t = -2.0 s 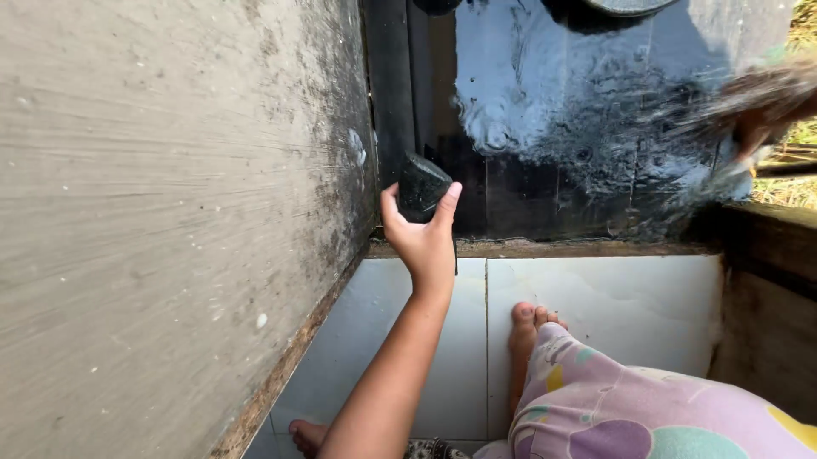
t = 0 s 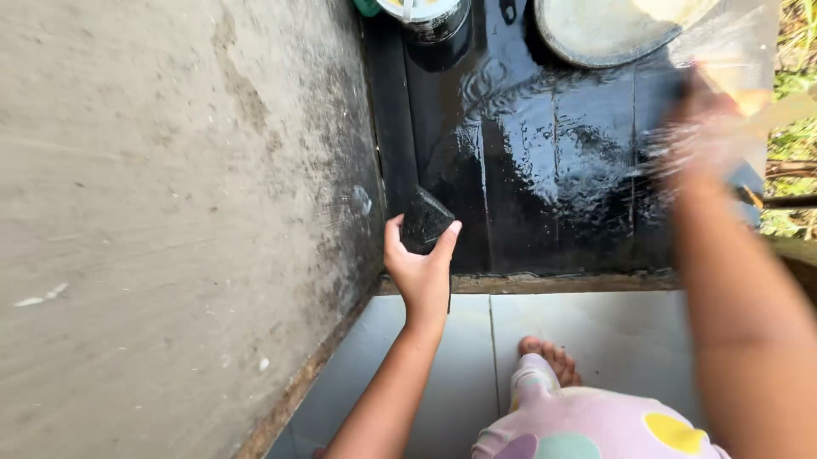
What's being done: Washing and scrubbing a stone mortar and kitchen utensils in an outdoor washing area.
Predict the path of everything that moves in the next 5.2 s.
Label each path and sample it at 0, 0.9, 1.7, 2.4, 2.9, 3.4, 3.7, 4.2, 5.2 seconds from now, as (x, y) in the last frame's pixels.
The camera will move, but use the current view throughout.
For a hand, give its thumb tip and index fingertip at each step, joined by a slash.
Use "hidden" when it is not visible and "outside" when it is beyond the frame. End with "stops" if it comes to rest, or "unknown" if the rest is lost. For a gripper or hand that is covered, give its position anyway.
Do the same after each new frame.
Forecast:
dark stone pestle: (425, 223) (446, 212) (448, 222) (447, 217) (437, 214) (449, 203) (442, 209) (453, 208) (537, 168)
round stone mortar: (619, 15) (619, 15) (619, 15) (619, 15) (619, 15) (619, 15) (641, 7) (512, 227) (554, 241)
green scrub brush: (683, 96) (505, 194) (567, 253) (668, 107) (456, 170) (630, 29) (566, 84) (554, 159) (795, 4)
left hand: (456, 222)/(423, 215) (465, 224)/(436, 206) (470, 231)/(441, 213) (473, 222)/(442, 221) (469, 209)/(435, 203) (474, 207)/(462, 201) (470, 207)/(458, 199) (472, 208)/(437, 195) (517, 173)/(527, 155)
right hand: (722, 148)/(731, 145) (563, 188)/(581, 180) (589, 259)/(544, 268) (636, 163)/(622, 149) (473, 211)/(476, 191) (621, 64)/(651, 37) (549, 115)/(600, 60) (546, 191)/(552, 166) (736, 55)/(743, 22)

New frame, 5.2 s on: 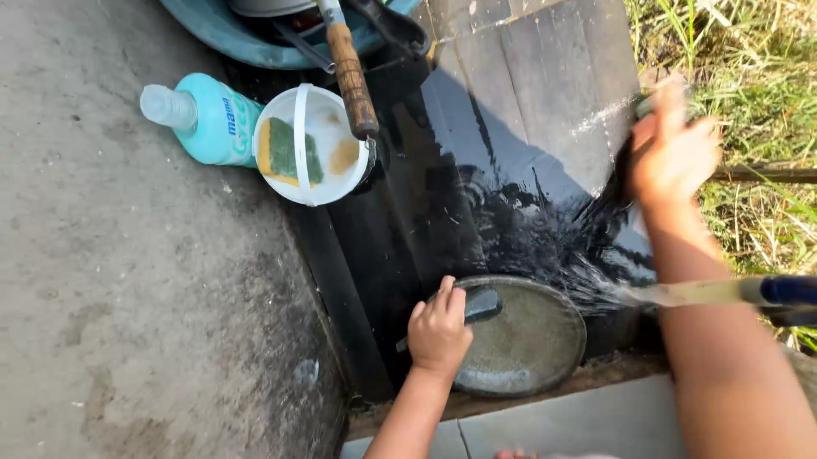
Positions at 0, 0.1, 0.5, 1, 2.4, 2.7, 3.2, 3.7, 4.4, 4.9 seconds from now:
dark stone pestle: (470, 309) (473, 314) (477, 308) (480, 318) (477, 336) (488, 340) (497, 354) (484, 377) (444, 441) (389, 421)
green scrub brush: (657, 108) (655, 124) (639, 79) outside (667, 173) (395, 283) (383, 362) stops
small white soap bucket: (314, 145) (314, 145) (314, 145) (314, 145) (314, 145) (314, 145) (324, 209) (397, 285) (342, 239) (342, 239)
yellow and green sponge: (287, 152) (287, 152) (287, 152) (287, 152) (287, 152) (287, 152) (287, 152) (373, 260) (368, 264) (364, 268)
left hand: (453, 317)/(457, 300) (451, 314)/(458, 299) (454, 317)/(460, 305) (460, 319)/(463, 308) (458, 333)/(462, 319) (473, 361)/(473, 332) (492, 373)/(484, 348) (493, 398)/(472, 378) outside/(425, 436) (379, 400)/(393, 383)
right hand: (622, 147)/(617, 119) (651, 125)/(666, 106) (601, 122)/(617, 88) (570, 29)/outside (636, 174)/(664, 165) (404, 285)/(388, 249) (348, 278)/(330, 247) (384, 331)/(341, 292) (404, 294)/(381, 266) (374, 387)/(342, 359)

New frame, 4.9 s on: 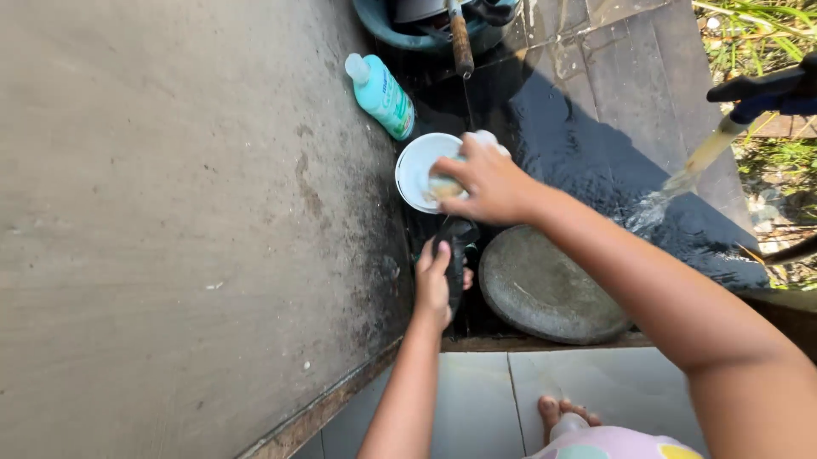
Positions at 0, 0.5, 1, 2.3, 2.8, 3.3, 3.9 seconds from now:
dark stone pestle: (451, 268) (554, 261) (557, 256) (637, 195) (654, 191) (682, 182) (617, 121)
yellow and green sponge: (446, 186) (532, 210) (560, 188) (657, 203) (683, 198) (693, 204) (694, 207)
left hand: (446, 243)/(457, 244) (528, 232)/(574, 263) (537, 218)/(573, 242) (658, 181)/(655, 190) (670, 218)/(677, 177) (712, 205)/(712, 168) (630, 136)/(640, 96)
right hand: (447, 211)/(429, 188) (558, 199)/(549, 206) (551, 198)/(559, 191) (705, 172)/(660, 175) (745, 164)/(712, 169) (748, 168)/(714, 165) (730, 172)/(716, 176)

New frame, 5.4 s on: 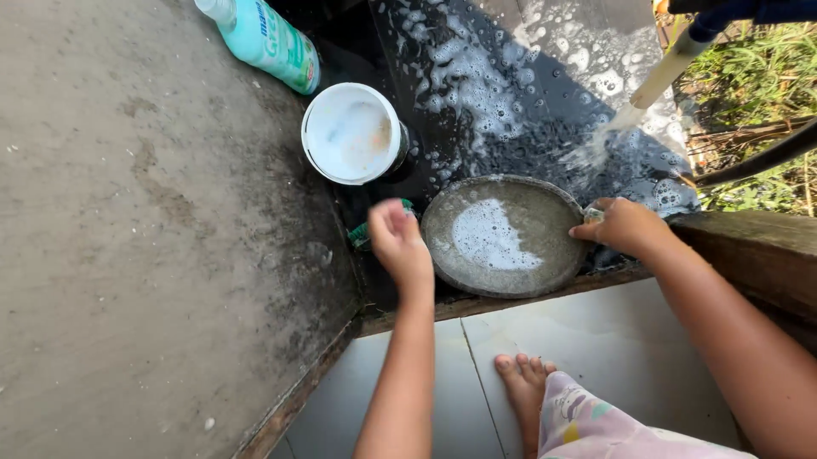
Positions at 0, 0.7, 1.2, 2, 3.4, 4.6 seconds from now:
round stone mortar: (506, 237) (557, 149) (562, 140) (554, 144) (555, 147) (547, 155)
yellow and green sponge: (592, 218) (592, 138) (498, 164) (494, 136) (608, 91) hidden
left hand: (397, 203)/(393, 195) (524, 227)/(501, 220) (511, 193)/(475, 166) (505, 203)/(471, 172) (507, 210)/(471, 181) (499, 218)/(473, 193)
right hand: (570, 238)/(597, 208) (585, 136)/(608, 124) (500, 176)/(497, 153) (514, 114)/(511, 102) (599, 119)/(602, 113) (518, 122)/(518, 120)

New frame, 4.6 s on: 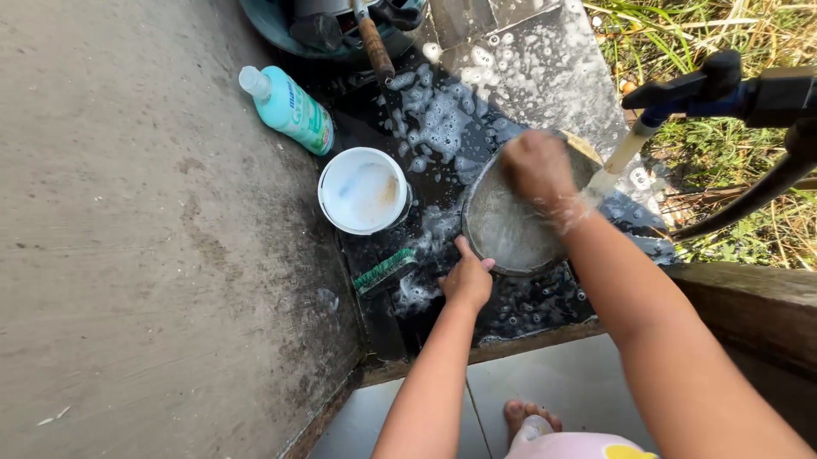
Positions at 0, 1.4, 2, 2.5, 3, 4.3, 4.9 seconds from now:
yellow and green sponge: hidden hidden (519, 236) (509, 261) (529, 190) (525, 125) hidden
right hand: (502, 175)/(502, 173) (515, 178)/(514, 161) (535, 234)/(520, 223) (521, 249)/(520, 239) (527, 220)/(510, 195) (518, 161)/(497, 151) (559, 179)/(553, 166)

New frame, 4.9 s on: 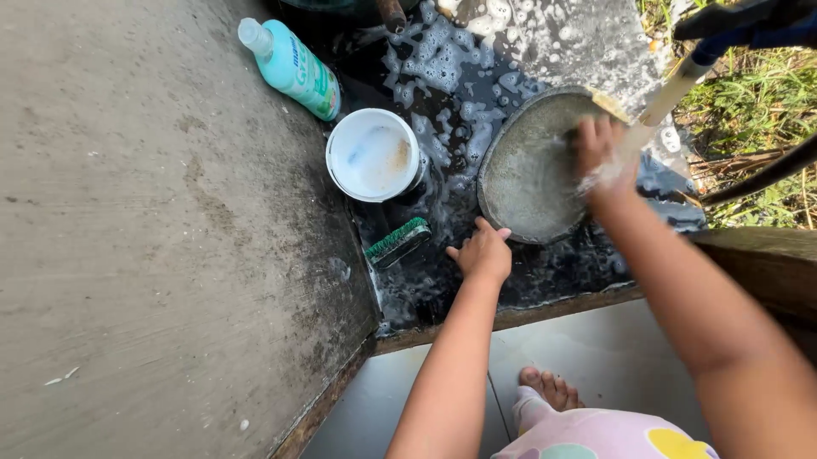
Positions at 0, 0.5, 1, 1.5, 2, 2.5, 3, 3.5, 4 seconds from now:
green scrub brush: (398, 242) (398, 242) (398, 242) (370, 186) (343, 162) (337, 149) (337, 156) stops
small white soap bucket: (374, 156) (382, 162) (346, 86) stops
yellow and green sponge: hidden hidden (567, 166) (556, 161) (554, 159) (560, 148) (549, 101) (544, 191) (500, 227)
left hand: (503, 235)/(484, 229) (397, 175)/(388, 186) (387, 155)/(364, 151) (379, 220)/(360, 191) (355, 193)/(344, 175) (354, 180)/(349, 173) (540, 246)/(530, 207) (524, 281)/(539, 244) (503, 211)/(503, 206)
right hand: (577, 154)/(572, 140) (574, 171)/(574, 165) (580, 177)/(584, 167) (561, 170)/(574, 163) (557, 169)/(570, 163) (553, 158)/(566, 151) (538, 126)/(540, 116) (575, 206)/(572, 188) (571, 167)/(560, 170)

